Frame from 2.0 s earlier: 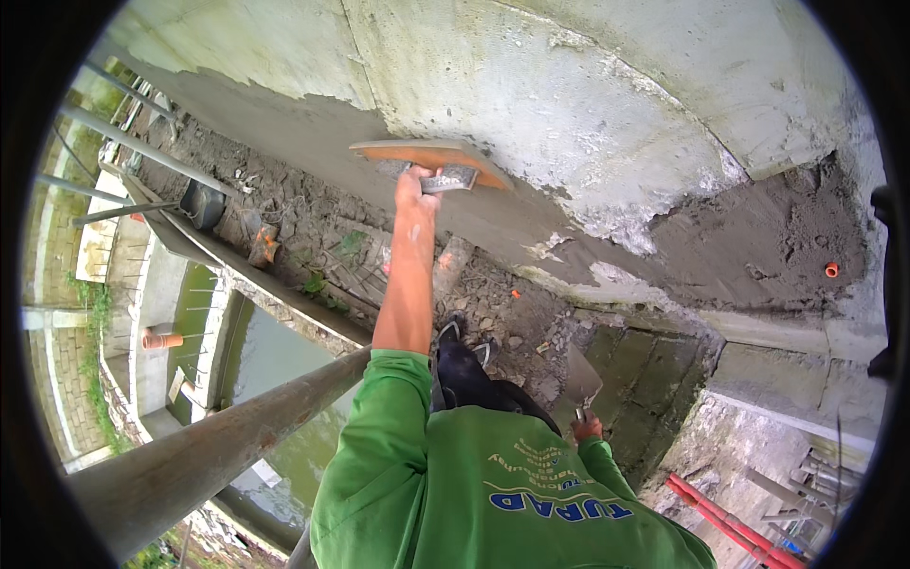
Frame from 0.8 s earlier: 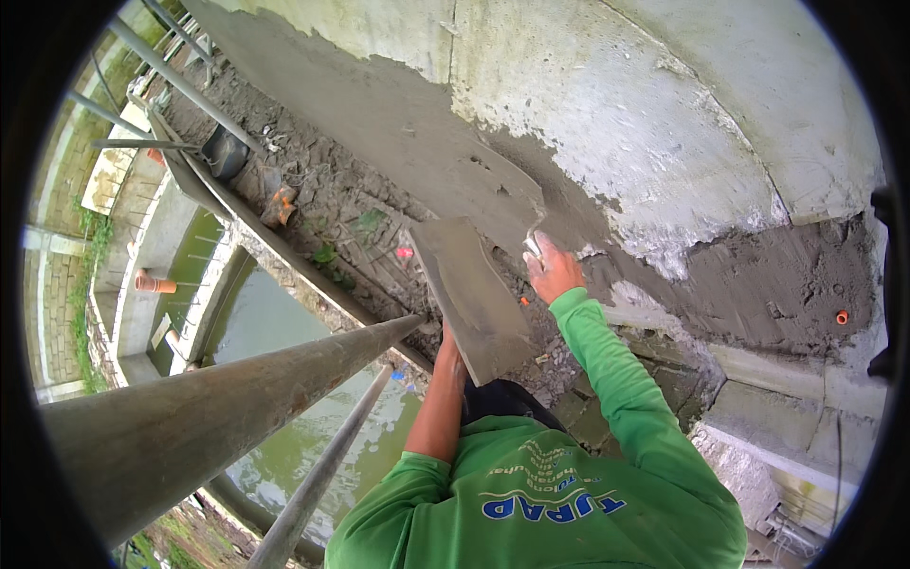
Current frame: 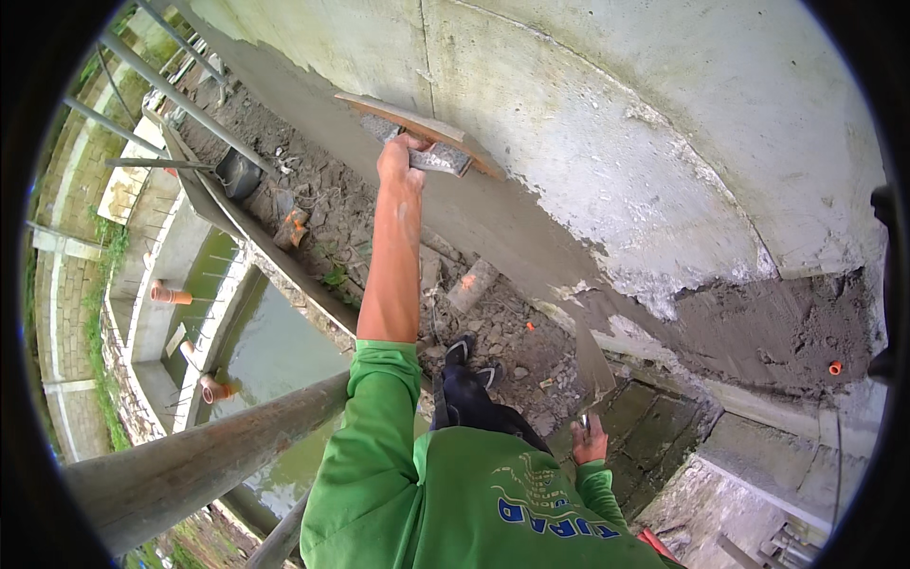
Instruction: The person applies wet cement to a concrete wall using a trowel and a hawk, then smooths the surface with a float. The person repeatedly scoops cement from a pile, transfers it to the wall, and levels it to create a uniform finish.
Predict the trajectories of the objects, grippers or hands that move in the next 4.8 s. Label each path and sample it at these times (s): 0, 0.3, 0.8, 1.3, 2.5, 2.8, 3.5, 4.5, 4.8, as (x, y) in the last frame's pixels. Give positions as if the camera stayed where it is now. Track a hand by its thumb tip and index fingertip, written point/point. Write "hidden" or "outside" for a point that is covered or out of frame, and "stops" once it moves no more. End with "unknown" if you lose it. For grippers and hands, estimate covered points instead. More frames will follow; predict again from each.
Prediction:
rectangular wooden plastering float: (421, 134) (366, 131) (481, 293) (477, 197) (509, 242) (395, 127) (482, 320) (472, 202) (342, 146)
pointed steel trowel with wooden handle: (593, 373) (593, 353) (598, 387) (588, 385) (605, 413) (590, 395) (562, 384) (594, 413) (593, 399)
left hand: (414, 142)/(413, 132) (367, 143)/(367, 127) (486, 288)/(488, 278) (470, 205)/(467, 199) (506, 246)/(501, 237) (378, 129)/(377, 123) (466, 324)/(482, 320) (459, 209)/(456, 203) (333, 155)/(337, 145)
right hand: (575, 426)/(586, 417) (581, 413)/(595, 398) (585, 449)/(597, 435) (575, 440)/(585, 431) (576, 462)/(584, 461) (569, 449)/(577, 444) (597, 441)/(598, 415) (572, 465)/(586, 452) (572, 456)/(586, 443)

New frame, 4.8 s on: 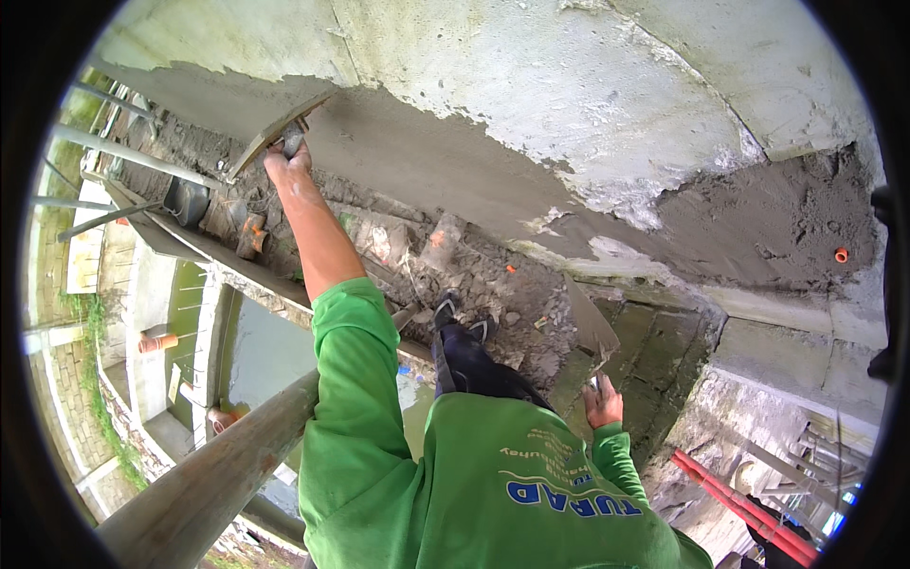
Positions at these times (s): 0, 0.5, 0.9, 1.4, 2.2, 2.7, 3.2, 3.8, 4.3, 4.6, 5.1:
rectangular wooden plastering float: (282, 131) (475, 230) (468, 161) (288, 138) (429, 277) (399, 175) (552, 237) (449, 295) (408, 189) (456, 166) (535, 272)
pointed steel trowel with wooden handle: (593, 327) (591, 318) (587, 326) (573, 294) (448, 165) (592, 329) (632, 333) (507, 257) (584, 280) (623, 362) (648, 344)
left hand: (275, 142)/(276, 131) (469, 222)/(481, 215) (465, 170)/(462, 160) (280, 137)/(286, 124) (422, 275)/(422, 265) (407, 178)/(397, 173) (553, 254)/(537, 236) (444, 295)/(459, 286) (409, 201)/(394, 191) (462, 193)/(453, 179) (534, 273)/(528, 259)
right hand: (585, 391)/(596, 374) (581, 383)/(594, 366) (567, 390)/(581, 376) (563, 360)/(573, 347) (489, 229)/(490, 207) (587, 388)/(599, 374) (607, 393)/(619, 380) (556, 307)/(553, 282) (581, 345)/(592, 326) (603, 419)/(615, 410) (619, 401)/(629, 394)

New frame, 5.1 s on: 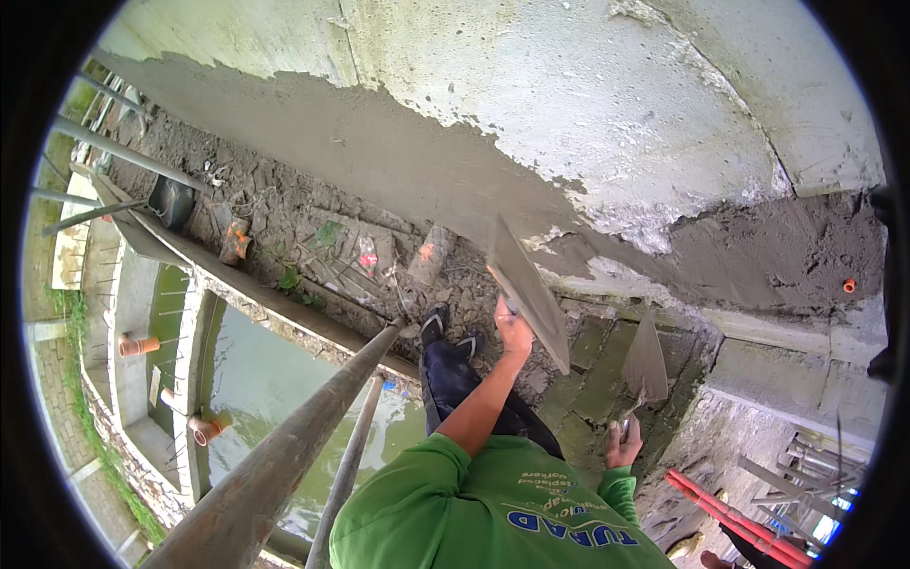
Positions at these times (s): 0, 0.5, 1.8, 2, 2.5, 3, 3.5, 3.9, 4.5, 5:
rectangular wooden plastering float: (528, 293) (436, 204) (352, 135) (256, 132) (415, 267) (530, 305) (537, 290) (591, 342) hidden hidden
pointed steel trowel with wooden handle: (644, 363) (596, 380) (571, 391) (573, 377) (577, 406) (629, 510) (668, 503) (684, 515) (680, 541) (691, 476)
left hand: (527, 295)/(520, 280) (437, 204)/(435, 197) (345, 140)/(345, 132) (261, 128)/(273, 117) (407, 267)/(413, 269) (536, 286)/(537, 295) (541, 280)/(540, 290) (592, 333)/(591, 339) unknown
right hand: (616, 421)/(626, 413) (573, 429)/(580, 426) (535, 432)/(543, 431) (536, 422)/(545, 419) (534, 444)/(545, 443) (588, 502)/(583, 508) (662, 498)/(662, 497) (668, 511)/(668, 512) (629, 561)/(636, 552) (621, 513)/(631, 509)

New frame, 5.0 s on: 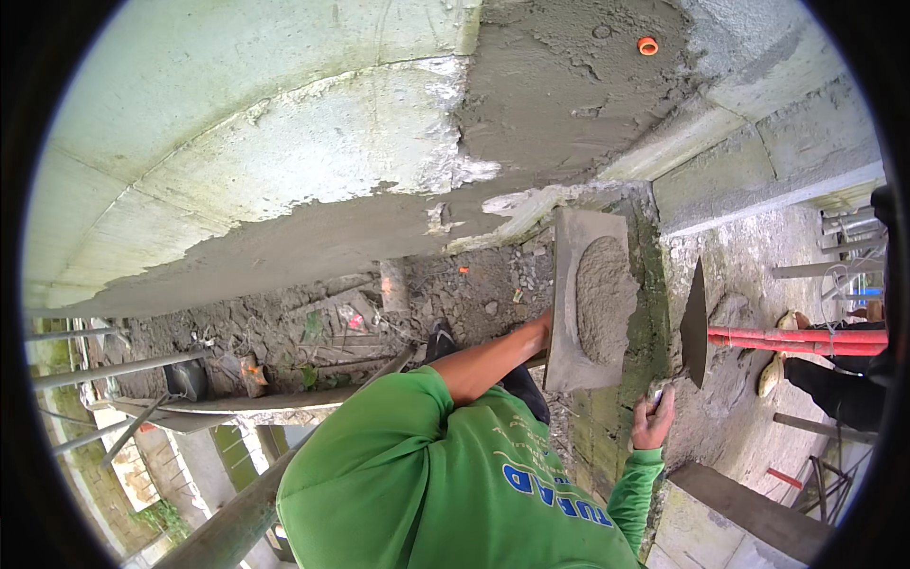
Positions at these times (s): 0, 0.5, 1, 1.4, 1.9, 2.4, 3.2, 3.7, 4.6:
rectangular wooden plastering float: hidden hidden hidden (446, 169) (342, 170) (484, 238) (210, 189) (402, 264) (205, 224)
pointed steel trowel with wooden handle: (692, 330) (618, 287) (594, 267) (587, 250) (562, 256) (576, 267) (569, 268) (544, 255) (547, 259)
right hand: (644, 400)/(652, 391) (587, 349)/(594, 341) (597, 328)/(602, 319) (588, 314)/(590, 302) (573, 317)/(575, 298) (586, 321)/(587, 311) (578, 322)/(577, 306) (566, 313)/(565, 292) (564, 319)/(564, 297)

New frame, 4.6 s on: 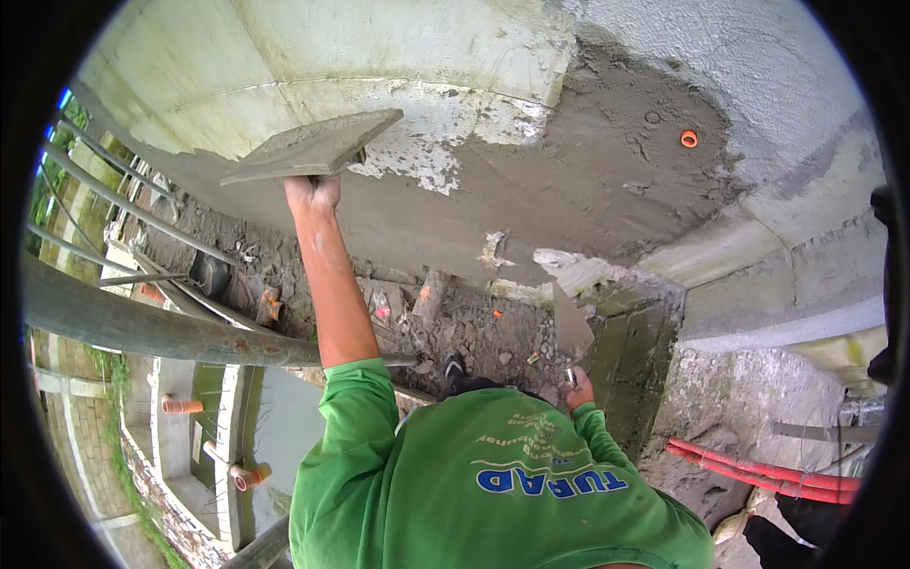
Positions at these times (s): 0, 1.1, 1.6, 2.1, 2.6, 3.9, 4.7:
rectangular wooden plastering float: (313, 148) (474, 290) (477, 146) outside (479, 194) (477, 281) (368, 180)
pointed steel trowel with wooden handle: (570, 327) (636, 147) (615, 322) (598, 300) (589, 331) (582, 310) (582, 360)
left hand: (297, 151)/(310, 137) (467, 283)/(465, 274) (488, 159)/(458, 140) outside (471, 184)/(469, 173) (468, 274)/(479, 265) (360, 188)/(363, 177)
right hand: (561, 386)/(571, 368) (613, 265)/(630, 244) (596, 374)/(603, 377) (582, 358)/(589, 357) (575, 384)/(580, 385) (577, 371)/(583, 370) (570, 403)/(578, 403)

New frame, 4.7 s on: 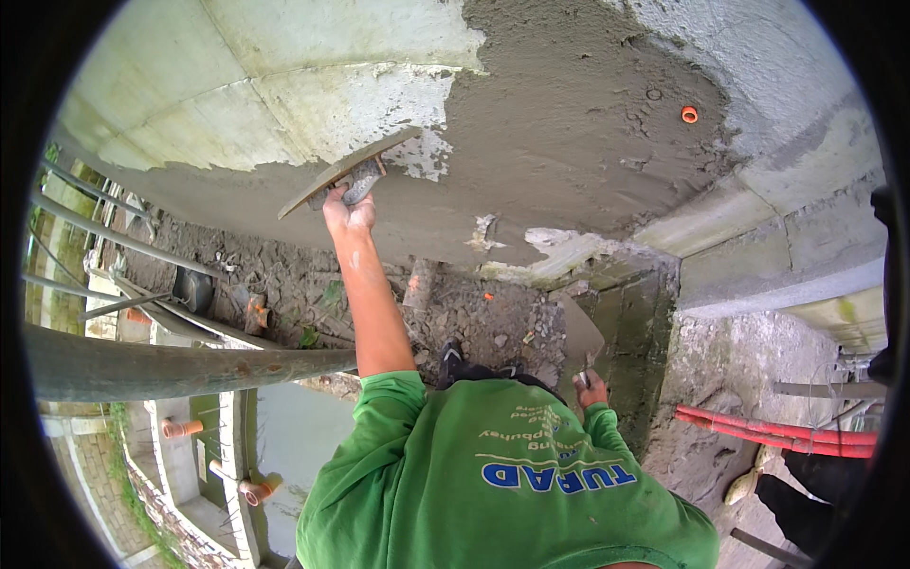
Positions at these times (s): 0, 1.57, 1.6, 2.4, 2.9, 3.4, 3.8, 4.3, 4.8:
rectangular wooden plastering float: (350, 172) (435, 303) (441, 306) (449, 247) (343, 185) (430, 305) (510, 316) (518, 293) (506, 280)
pointed steel trowel with wooden handle: (582, 336) (517, 330) (511, 326) (576, 314) (583, 350) (569, 372) (579, 417) (675, 496) (736, 453)
left hand: (342, 181)/(344, 170) (424, 306)/(440, 298) (427, 309)/(443, 301) (460, 251)/(446, 244) (335, 200)/(332, 193) (432, 306)/(432, 300) (507, 314)/(512, 309) (509, 285)/(515, 286) (497, 276)/(502, 276)
right hand: (575, 379)/(582, 379) (569, 365)/(564, 341) (567, 360)/(561, 337) (575, 374)/(586, 359) (576, 401)/(587, 390) (560, 410)/(573, 404) (541, 458)/(554, 458) (629, 503)/(634, 510) (709, 477)/(718, 472)

